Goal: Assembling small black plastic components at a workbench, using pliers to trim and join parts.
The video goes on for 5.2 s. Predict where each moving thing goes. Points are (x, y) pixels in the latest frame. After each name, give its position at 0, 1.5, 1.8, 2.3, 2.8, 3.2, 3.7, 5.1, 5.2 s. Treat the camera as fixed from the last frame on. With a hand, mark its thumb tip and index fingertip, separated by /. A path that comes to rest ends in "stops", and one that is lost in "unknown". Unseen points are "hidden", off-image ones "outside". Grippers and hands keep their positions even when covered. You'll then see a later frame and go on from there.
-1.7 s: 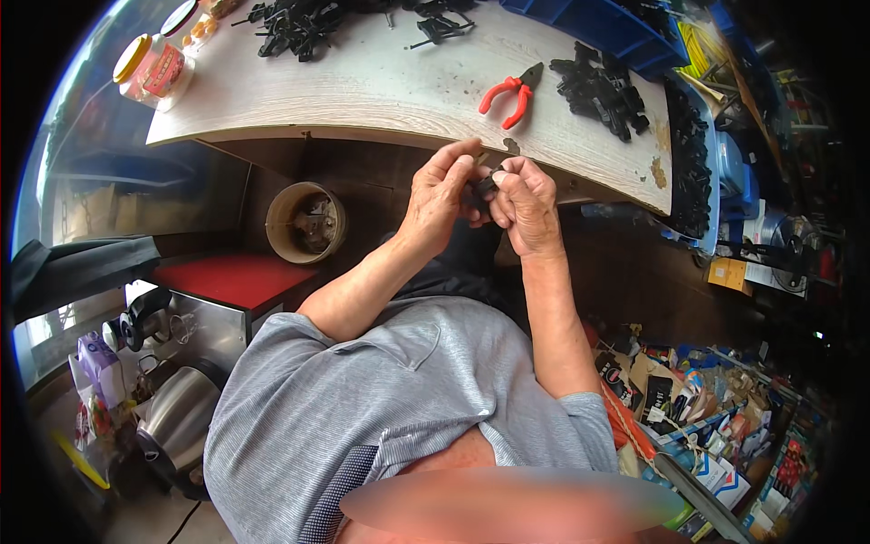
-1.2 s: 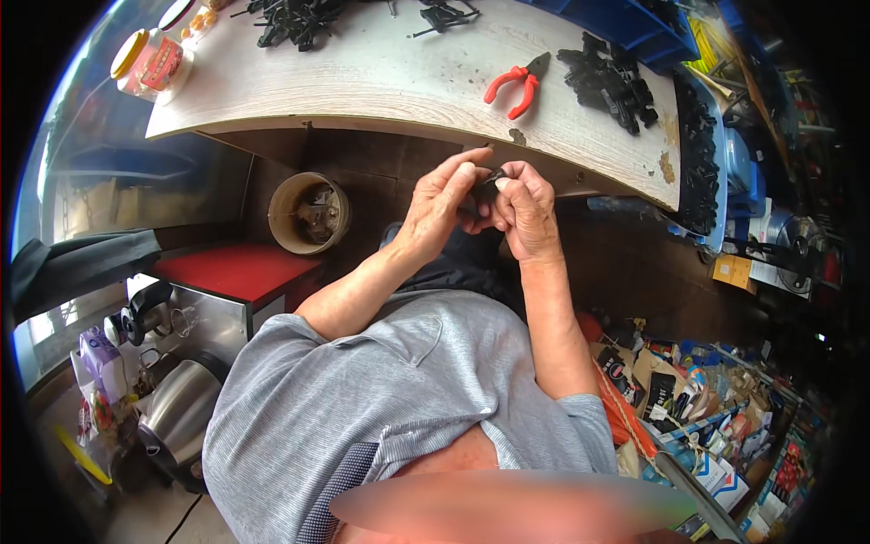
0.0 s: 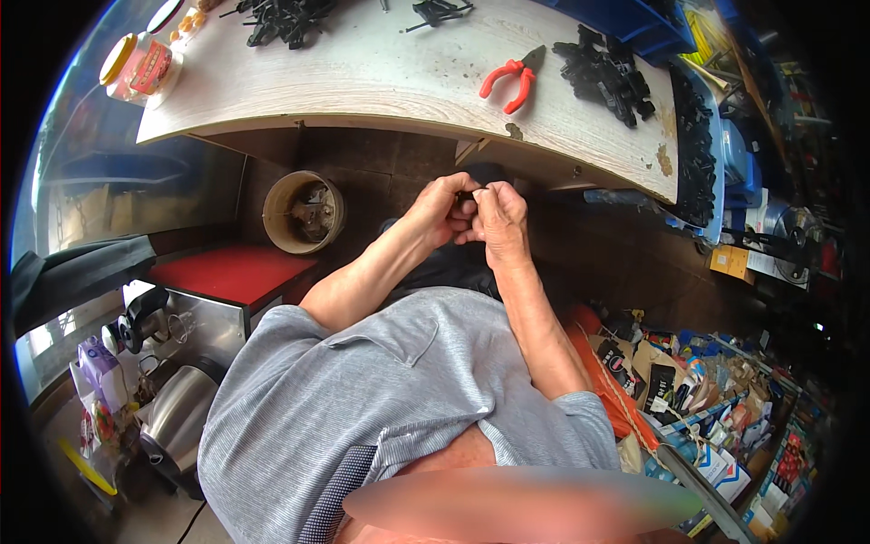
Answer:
small black plastic clip: (470, 196) (489, 178) (481, 182) (551, 125) (631, 77) hidden hidden hidden hidden
small black plastic clip: hidden hidden hidden hidden (392, 15) (416, 24) (493, 83) (487, 166) (484, 168)
small black plastic clip: hidden hidden hidden hidden (430, 14) (451, 34) (451, 61) stops
left hand: (473, 187)/(468, 196) (486, 190)/(489, 169) (482, 189)/(485, 171) (416, 33)/(421, 8) (380, 24)/(389, 2) (404, 32)/(408, 22) (463, 91)/(469, 78) (489, 153)/(485, 159) (488, 159)/(483, 164)
right hand: (478, 190)/(479, 198) (501, 162)/(494, 176) (496, 159)/(486, 175) (572, 121)/(569, 149) (635, 79)/(630, 88) (562, 64)/(549, 68) (504, 94)/(497, 94) (498, 162)/(501, 166) (494, 163)/(498, 170)

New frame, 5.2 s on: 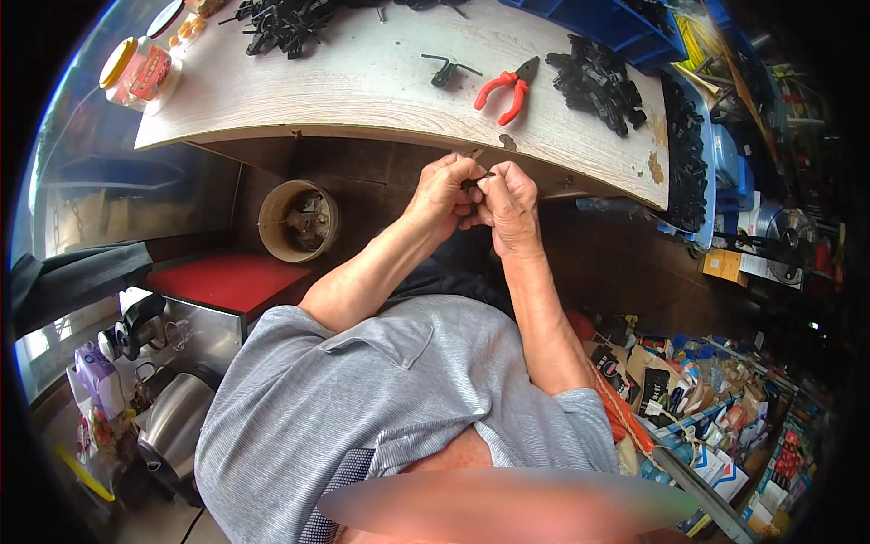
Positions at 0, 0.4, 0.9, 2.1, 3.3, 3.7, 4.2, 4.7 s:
small black plastic clip: (474, 182) (480, 194) (496, 178) (493, 172) hidden hidden hidden hidden
small black plastic clip: (446, 75) (446, 75) (446, 75) (446, 75) (497, 112) (504, 139) (491, 147) (490, 168)
left hand: (478, 173)/(473, 178) (477, 180)/(483, 185) (481, 200)/(497, 164) (486, 183)/(489, 166) (501, 117)/(497, 97) (492, 146)/(481, 118) (468, 155)/(461, 137) (471, 153)/(482, 144)
right hand: (484, 177)/(488, 184) (489, 182)/(488, 191) (515, 159)/(513, 176) (508, 155)/(500, 175) (525, 128)/(503, 143) (512, 157)/(495, 171) (483, 166)/(470, 165) (482, 176)/(480, 182)

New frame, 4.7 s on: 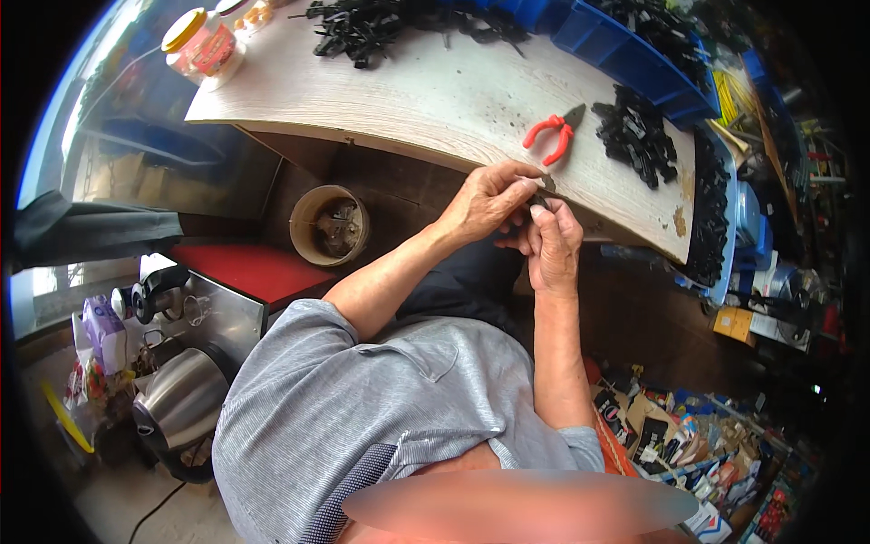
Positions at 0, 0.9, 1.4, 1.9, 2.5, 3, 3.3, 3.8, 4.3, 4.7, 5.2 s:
small black plastic clip: (537, 200) (519, 227) (540, 214) (537, 225) (531, 218) (594, 171) (663, 130) hidden hidden hidden hidden
small black plastic clip: hidden hidden hidden hidden hidden hidden (486, 35) (485, 55) (566, 149) (555, 179) (548, 192)
left hand: (532, 184)/(540, 178) (522, 217)/(519, 220) (528, 216)/(540, 203) (530, 238)/(540, 213) (531, 226)/(526, 212) (499, 44)/(496, 30) (480, 48)/(480, 28) (483, 50)/(480, 48) (554, 157)/(564, 141) (547, 164)/(553, 152) (535, 182)/(540, 168)
right hand: (538, 205)/(535, 210) (529, 219)/(529, 227) (561, 209)/(554, 218) (551, 209)/(545, 221) (547, 202)/(538, 214) (613, 168)/(607, 195) (664, 133)/(658, 149) (670, 148)/(662, 160) (572, 165)/(555, 183) (568, 186)/(558, 192) (556, 199)/(556, 198)

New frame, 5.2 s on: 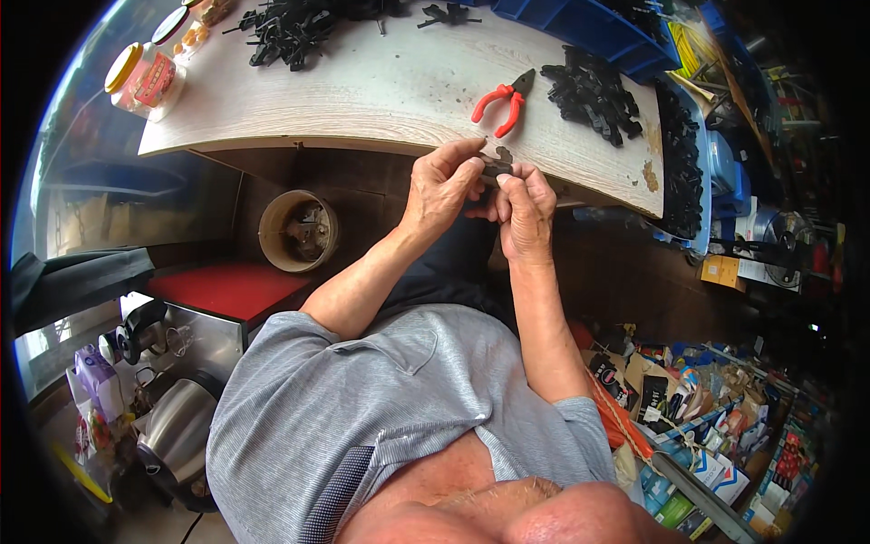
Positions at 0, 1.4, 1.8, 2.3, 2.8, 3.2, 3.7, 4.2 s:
small black plastic clip: (495, 170) (498, 185) (499, 187) (490, 177) (485, 179) (560, 126) (629, 97) hidden
small black plastic clip: (435, 15) (435, 15) hidden hidden hidden hidden (430, 13) (486, 97)
left hand: (479, 161)/(483, 145) (482, 192)/(495, 174) (487, 208)/(499, 174) (488, 188)/(493, 169) (481, 189)/(482, 171) (440, 22)/outside (428, 20)/(430, 6) (469, 87)/(467, 91)
right hand: (504, 176)/(505, 175) (515, 174)/(513, 184) (513, 171)/(508, 179) (506, 161)/(499, 178) (501, 160)/(484, 173) (578, 124)/(574, 147) (627, 103)/(624, 111) (520, 110)/(514, 108)

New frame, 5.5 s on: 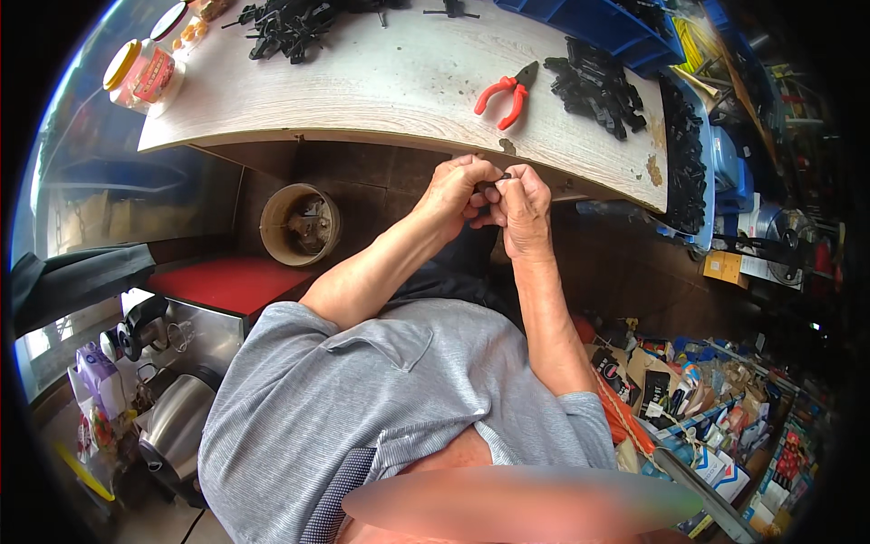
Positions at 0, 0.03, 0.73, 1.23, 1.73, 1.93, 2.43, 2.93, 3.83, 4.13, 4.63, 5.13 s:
left hand: (495, 175)/(492, 179) (494, 177)/(490, 180) (491, 184)/(499, 182) (490, 209)/(505, 177) (496, 197)/(492, 176) (501, 192)/(495, 178) (500, 191)/(491, 179) (491, 192)/(485, 180) (479, 199)/(478, 183) (484, 199)/(481, 183) (491, 186)/(492, 189) (472, 179)/(490, 204)
right hand: (502, 178)/(502, 182) (501, 179)/(501, 184) (512, 185)/(507, 193) (517, 172)/(511, 187) (512, 168)/(508, 184) (515, 167)/(512, 186) (514, 165)/(511, 185) (506, 167)/(501, 183) (498, 175)/(485, 187) (500, 173)/(490, 186) (509, 175)/(504, 196) (506, 179)/(495, 197)

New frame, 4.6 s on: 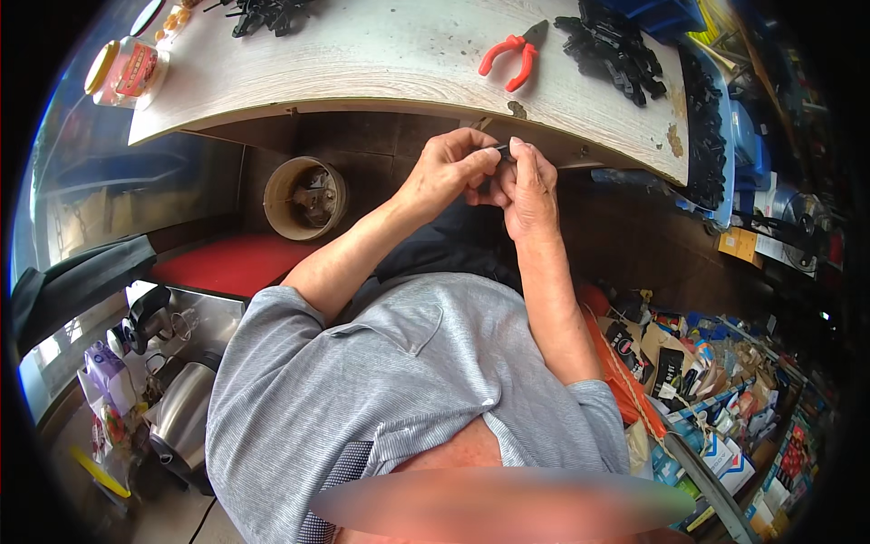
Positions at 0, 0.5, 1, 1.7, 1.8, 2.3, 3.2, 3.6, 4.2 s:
small black plastic clip: (502, 152) (490, 159) (485, 159) (490, 162) (489, 162) (489, 167) (480, 156) (508, 154) (672, 37)
left hand: (494, 151)/(497, 154) (473, 143)/(495, 171) (471, 143)/(490, 172) (480, 158)/(486, 163) (479, 161)/(486, 164) (480, 158)/(492, 165) (467, 144)/(477, 168) (480, 116)/(485, 131) outside
right hand: (516, 137)/(511, 163) (512, 143)/(500, 164) (508, 144)/(494, 165) (502, 149)/(490, 172) (502, 151)/(493, 172) (504, 151)/(498, 171) (499, 142)/(486, 159) (519, 134)/(513, 166) (662, 34)/(640, 47)

